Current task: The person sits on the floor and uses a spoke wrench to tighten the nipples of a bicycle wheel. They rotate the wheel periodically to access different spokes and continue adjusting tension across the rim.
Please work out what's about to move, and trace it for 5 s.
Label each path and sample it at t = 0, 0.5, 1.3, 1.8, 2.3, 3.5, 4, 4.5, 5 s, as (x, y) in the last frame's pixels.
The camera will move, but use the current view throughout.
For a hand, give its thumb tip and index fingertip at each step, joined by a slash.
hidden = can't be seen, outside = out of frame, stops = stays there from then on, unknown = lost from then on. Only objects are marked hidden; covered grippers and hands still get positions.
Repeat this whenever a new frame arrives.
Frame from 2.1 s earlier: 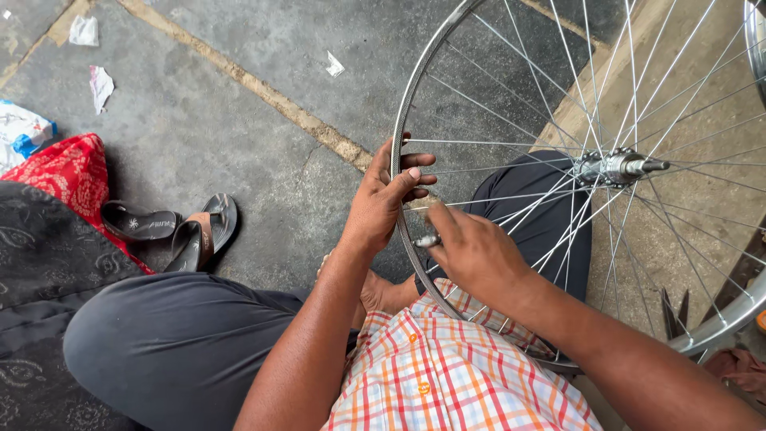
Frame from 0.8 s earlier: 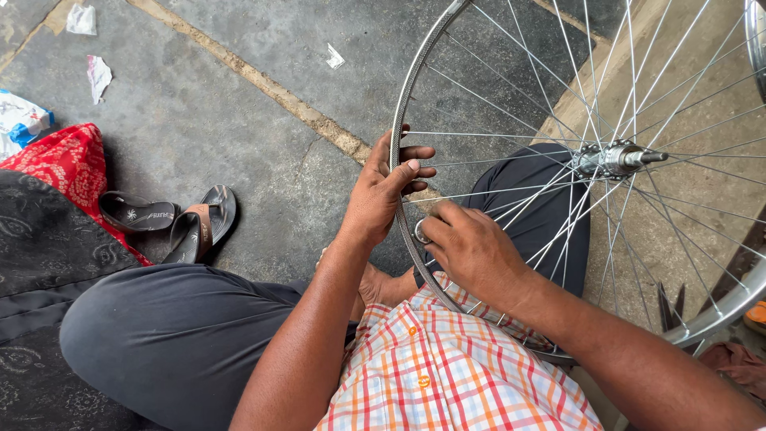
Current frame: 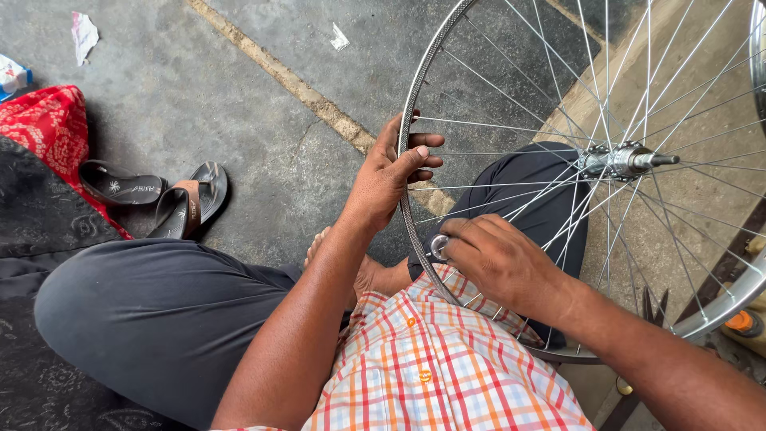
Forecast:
small round metal spoke wrench: (440, 247) (437, 246) (425, 218) (421, 207) (428, 211) (427, 210) (429, 213) (428, 212) (418, 194)
left hand: (423, 149)/(414, 113) (423, 148)/(414, 111) (415, 139)/(417, 120) (217, 95)/(168, 37) (434, 152)/(426, 120) (427, 154)/(424, 117) (431, 155)/(426, 114) (429, 159)/(426, 116) (426, 159)/(422, 119)
right hand: (455, 262)/(450, 248) (447, 269)/(445, 249) (436, 213)/(435, 211) (432, 216)/(425, 197) (437, 216)/(430, 193) (432, 237)/(433, 206) (430, 236)/(432, 200) (437, 207)/(436, 200) (418, 212)/(417, 206)

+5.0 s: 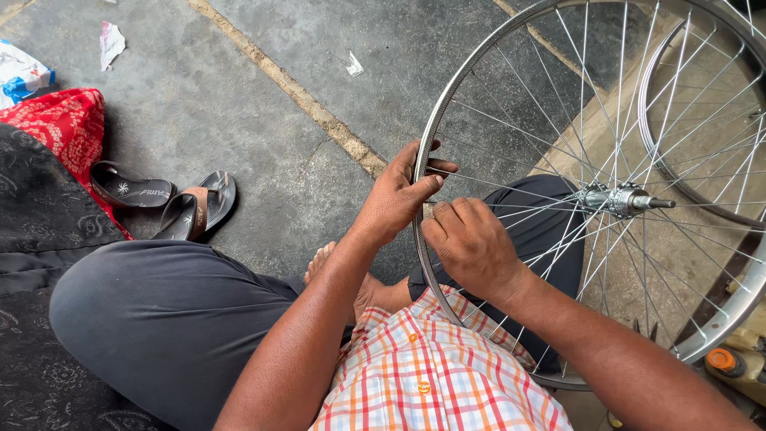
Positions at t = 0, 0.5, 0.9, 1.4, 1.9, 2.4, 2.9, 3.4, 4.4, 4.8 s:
small round metal spoke wrench: (430, 214) (447, 225) (449, 256) (444, 246) (438, 235) (434, 226) (429, 227) (426, 226) (431, 233) (431, 231)
left hand: (438, 182)/(437, 145) (435, 181)/(437, 147) (435, 179)/(436, 146) (434, 181)/(436, 144) (435, 170)/(423, 136) (439, 177)/(438, 145) stops
right hand: (428, 232)/(428, 226) (457, 241)/(454, 232) (453, 260)/(448, 246) (445, 266)/(436, 247) (434, 245)/(431, 234) (434, 246)/(435, 213) (432, 249)/(432, 217) (431, 250)/(433, 227) (438, 246)/(442, 238) (437, 251)/(438, 229)

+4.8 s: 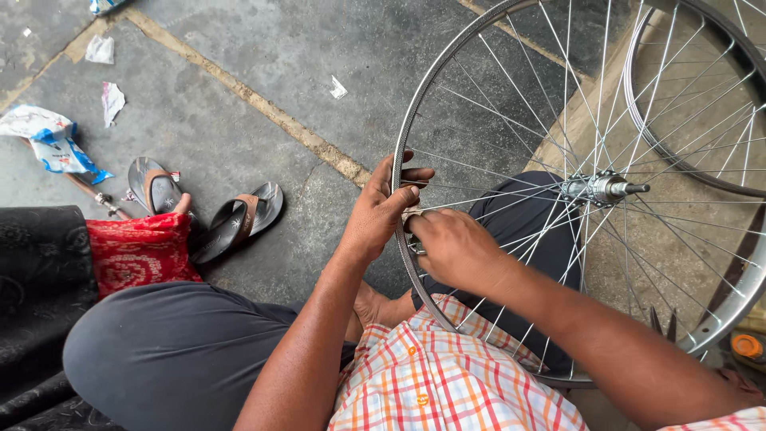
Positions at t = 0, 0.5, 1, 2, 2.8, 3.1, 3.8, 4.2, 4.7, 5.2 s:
silver spoked bicycle wheel: (595, 188) (602, 191) (598, 189) (597, 193) (581, 164) (594, 162) (597, 163) (599, 163) (606, 175) (602, 192)
small round metal spoke wrench: (414, 235) (416, 236) (417, 236) (424, 237) (436, 246) (430, 251) (432, 251) (436, 250) (440, 257) (444, 264)
left hand: (415, 191)/(410, 153) (419, 190)/(418, 154) (416, 193)/(413, 158) outside (408, 181)/(400, 163) (419, 174)/(410, 153) (422, 174)/(411, 153) (423, 176)/(412, 154) (441, 193)/(396, 152) outside
right hand: (423, 254)/(421, 232) (431, 251)/(421, 236) (428, 243)/(424, 235) (434, 243)/(429, 228) (451, 252)/(441, 237) (434, 257)/(432, 238) (439, 252)/(434, 229) (438, 258)/(433, 226) (448, 266)/(441, 235) (449, 290)/(436, 250)

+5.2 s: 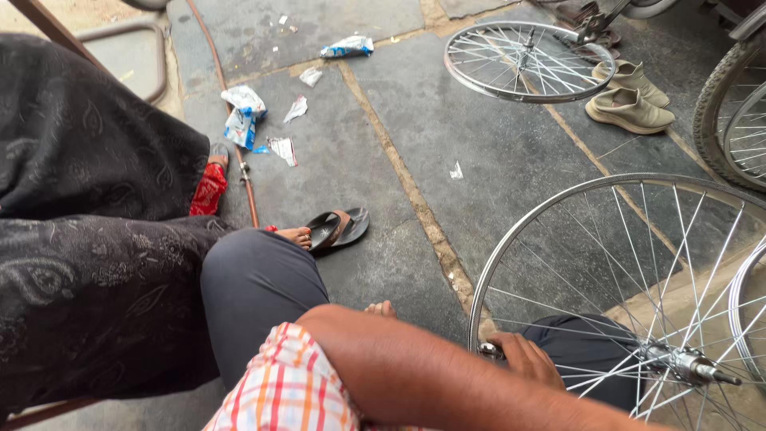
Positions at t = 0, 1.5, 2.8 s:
silver spoked bicycle wheel: (673, 362) (669, 337) (673, 340)
small round metal spoke wrench: (490, 350) (483, 323) (482, 328)
left hand: (297, 91)/(268, 39) (511, 259)/(508, 232) (505, 263)/(505, 237)
right hand: (483, 375)/(488, 333) (492, 326)/(494, 304) (485, 337)/(492, 316)

